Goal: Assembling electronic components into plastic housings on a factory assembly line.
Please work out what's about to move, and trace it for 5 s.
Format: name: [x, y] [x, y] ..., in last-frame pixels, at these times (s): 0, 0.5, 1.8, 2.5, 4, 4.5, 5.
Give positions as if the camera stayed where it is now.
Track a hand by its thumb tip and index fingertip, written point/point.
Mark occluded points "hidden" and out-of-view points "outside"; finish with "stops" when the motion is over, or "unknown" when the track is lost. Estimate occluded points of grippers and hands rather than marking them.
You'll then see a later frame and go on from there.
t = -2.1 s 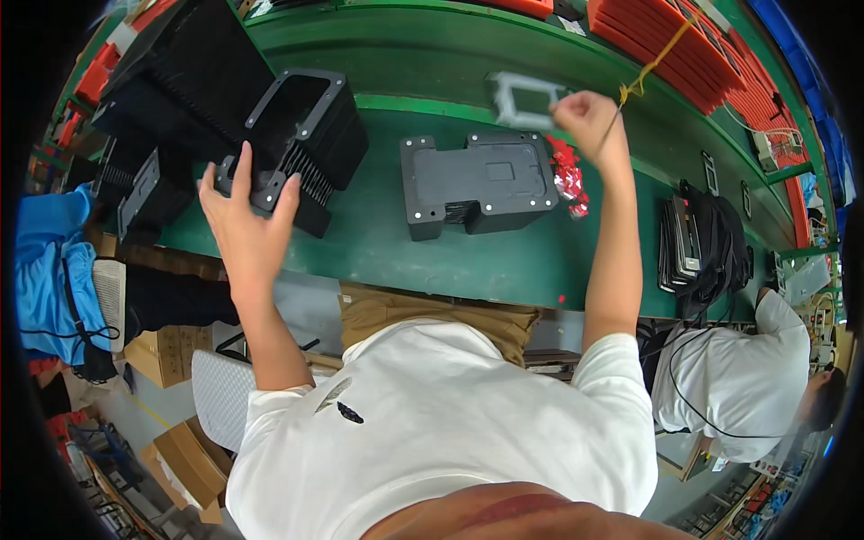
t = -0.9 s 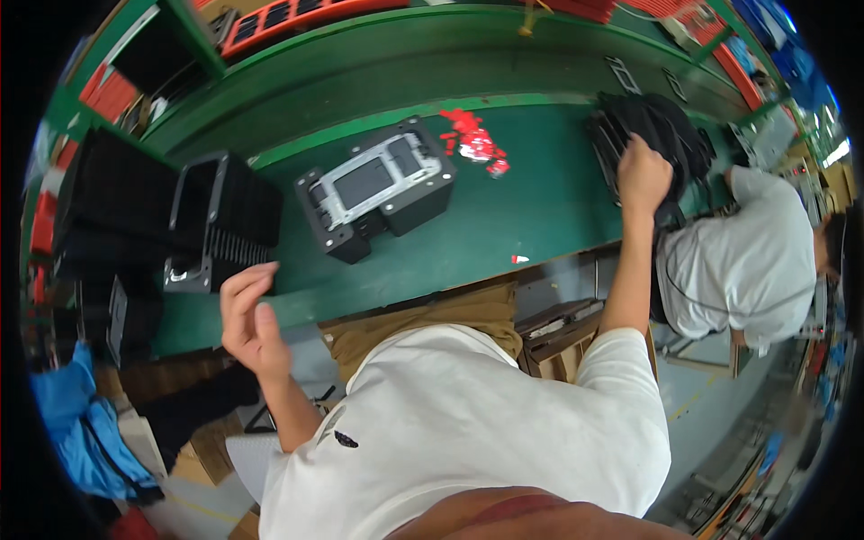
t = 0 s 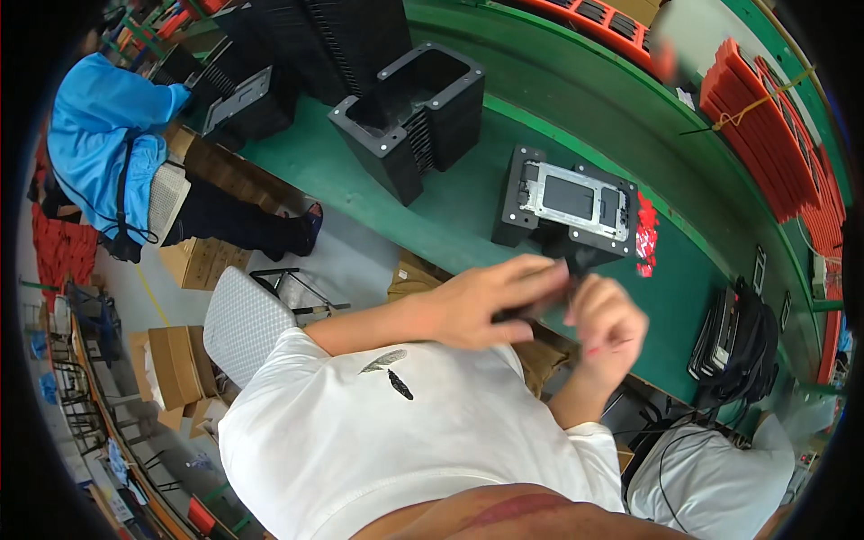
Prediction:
black plastic fixture tray: [571, 204] [571, 204] [577, 201] [562, 204] [397, 95] stops
phone display panel: [543, 294] [504, 194] [573, 194] [562, 200] [397, 93] stops
thin pick tool on yellow cord: [697, 131] [697, 131] [697, 131] [697, 131] [652, 256] hidden hidden
left hand: [523, 343]/[563, 281] [452, 173]/[531, 184] [570, 222]/[594, 153] [516, 202]/[529, 158] [387, 145]/[370, 94] [382, 151]/[366, 98] [299, 117]/[317, 93]
right hand: [599, 335]/[602, 325] [643, 245]/[648, 235] [621, 217]/[625, 192] [683, 167]/[669, 154] [659, 258]/[638, 257] [626, 262]/[624, 274] [616, 260]/[607, 286]

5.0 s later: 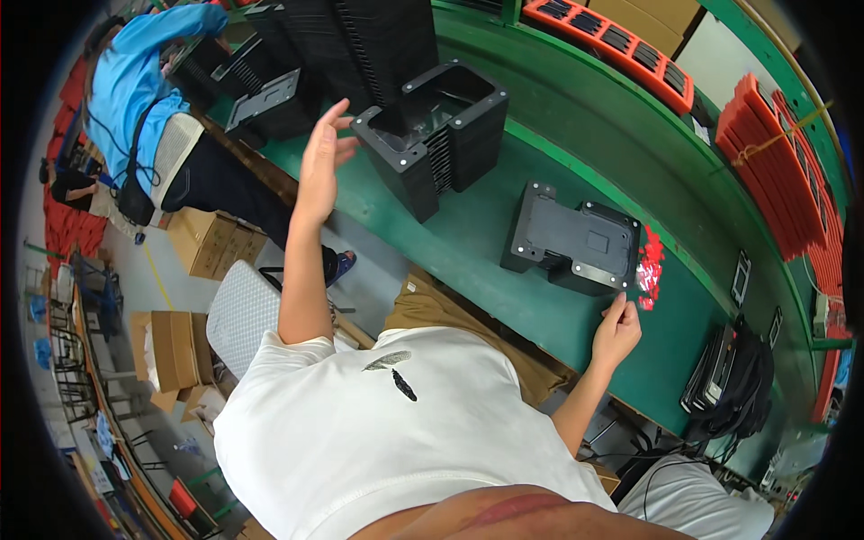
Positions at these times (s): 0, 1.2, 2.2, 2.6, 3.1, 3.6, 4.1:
left hand: [326, 125]/[345, 103] [344, 156]/[351, 186] [312, 141]/[290, 139] [293, 150]/[277, 146] [295, 148]/[276, 143] [261, 110]/[248, 88] [243, 80]/[237, 54]

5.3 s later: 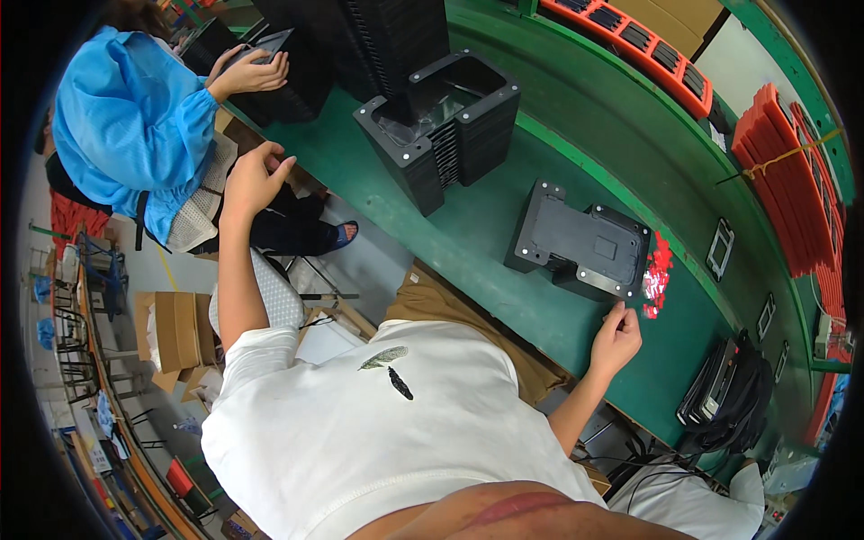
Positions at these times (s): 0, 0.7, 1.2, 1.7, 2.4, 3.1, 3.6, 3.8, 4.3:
silver metal phone frame: [720, 248] [720, 248] [720, 248] [720, 248] [702, 230] [717, 225] [639, 333] [603, 236] [598, 240]
stack of empty black trays: [283, 78] [283, 86] [324, 103] [328, 115] [325, 126] [327, 114] stops
left hand: [290, 160]/[278, 154] [307, 116]/[271, 118] [357, 146]/[307, 127] [355, 170]/[312, 152] [351, 185]/[318, 167] [415, 230]/[382, 193] [529, 274]/[548, 167] [531, 275]/[550, 165] [518, 269]/[566, 207]

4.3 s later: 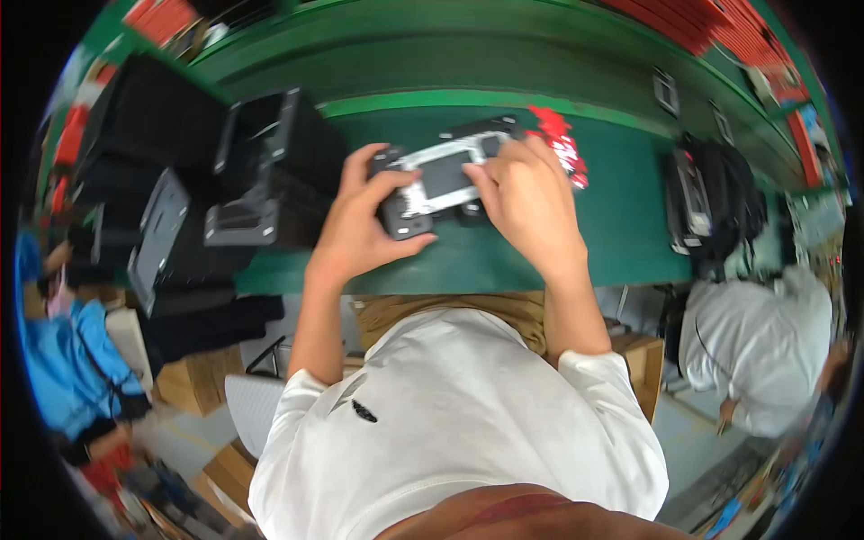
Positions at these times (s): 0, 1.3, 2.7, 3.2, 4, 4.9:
silver metal phone frame: [448, 173] [475, 171] [475, 171] hidden hidden hidden
black plastic fixture tray: [445, 181] [477, 177] [477, 177] [481, 170] [459, 179] [454, 177]
phone display panel: hidden [491, 268] [475, 143] [463, 156] [454, 168] [455, 170]
thin pick tool on yellow cord: [571, 104] [571, 104] [571, 104] [571, 104] [571, 104] [466, 229]
left hand: [418, 243]/[410, 160] [481, 290]/[475, 218] [471, 173]/[456, 91] [458, 189]/[450, 99] [409, 198]/[395, 154] [425, 243]/[423, 167]
right hand: [486, 174]/[498, 165] [522, 265]/[518, 256] [539, 124]/[523, 109] [513, 151]/[514, 121] [515, 158]/[502, 125] [467, 270]/[492, 276]

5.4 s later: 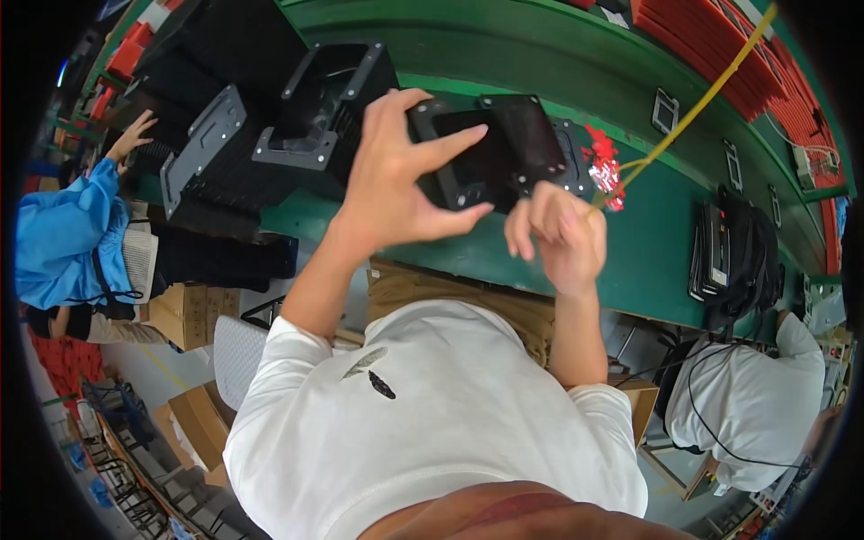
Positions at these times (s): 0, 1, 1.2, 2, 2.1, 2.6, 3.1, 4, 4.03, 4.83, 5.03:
silver metal phone frame: [664, 111] [664, 111] [664, 111] [645, 98] [638, 98] [607, 89] [508, 162] [516, 161] stops
black plastic fixture tray: [486, 148] [346, 107] [384, 74] [388, 60] stops
black plastic fixture tray: [572, 155] [572, 155] [572, 155] [516, 170] [516, 170] [518, 169] [505, 169] [517, 169] stops
phone display panel: [489, 146] [346, 104] [384, 72] [389, 57] stops
phone display panel: hidden hidden hidden [721, 248] [721, 248] [721, 248] [721, 248] [717, 229] [721, 227] [510, 262] [469, 211]
thin pick tool on yellow cord: [574, 216] [600, 217] [602, 202] [628, 160] [631, 155] [646, 127] stops
left hand: [469, 195]/[475, 128] [361, 173]/[293, 127] [383, 148]/[323, 92] [469, 221]/[450, 135] [469, 222]/[453, 135] [474, 224]/[454, 129] [479, 217]/[446, 115] [429, 244]/[433, 192] [439, 248]/[447, 196] [509, 312]/[525, 229] [456, 247]/[488, 189]
right hand: [572, 200]/[560, 242] [645, 221]/[624, 257] [644, 211]/[624, 245] [641, 112]/[642, 112] [631, 104]/[637, 104] [619, 97]/[626, 101] [535, 165]/[548, 164] [712, 243]/[719, 236] [714, 239]/[720, 230] [566, 290]/[563, 286] [624, 177]/[627, 185]

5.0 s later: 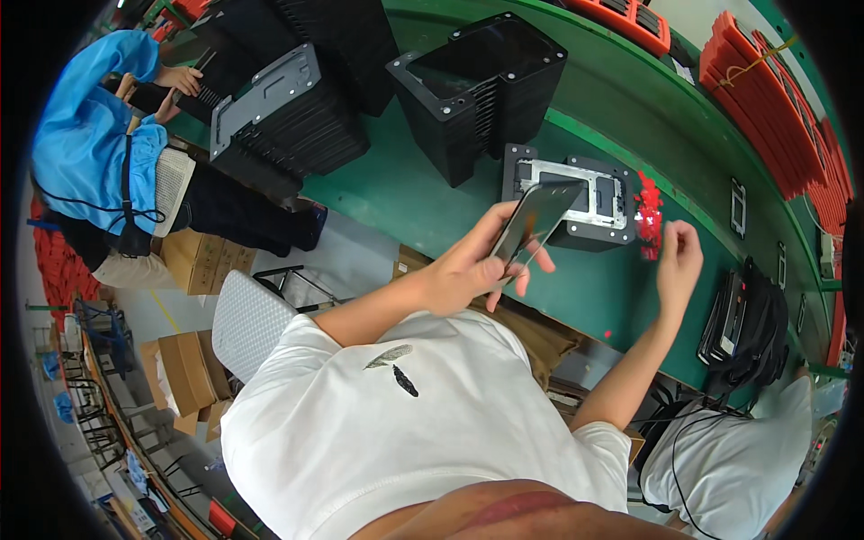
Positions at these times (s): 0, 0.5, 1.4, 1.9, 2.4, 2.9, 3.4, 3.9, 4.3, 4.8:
phone display panel: [532, 229] [574, 250] [598, 186] [595, 197] [588, 195] [575, 196] [563, 195] [565, 190] [564, 190] [566, 179]
thin pick tool on yellow cord: [701, 189] [701, 189] [701, 189] [701, 189] [684, 191] [667, 194] [650, 196] [588, 253] [561, 273] [572, 237]
left hand: [508, 261]/[543, 212] [521, 240]/[565, 260] [567, 204]/[576, 138] [571, 209]/[588, 139] [560, 214]/[584, 146] [519, 201]/[525, 155] [523, 205]/[546, 172] [520, 207]/[546, 172] [521, 232]/[553, 174] [524, 226]/[551, 168]
right hand: [663, 229]/[664, 237] [555, 296]/[540, 268] [645, 221]/[645, 204] [629, 201]/[629, 182] [617, 207]/[622, 188] [636, 210]/[635, 191] [650, 181]/[624, 172] [570, 240]/[555, 238] [561, 258]/[543, 253] [570, 227]/[560, 234]

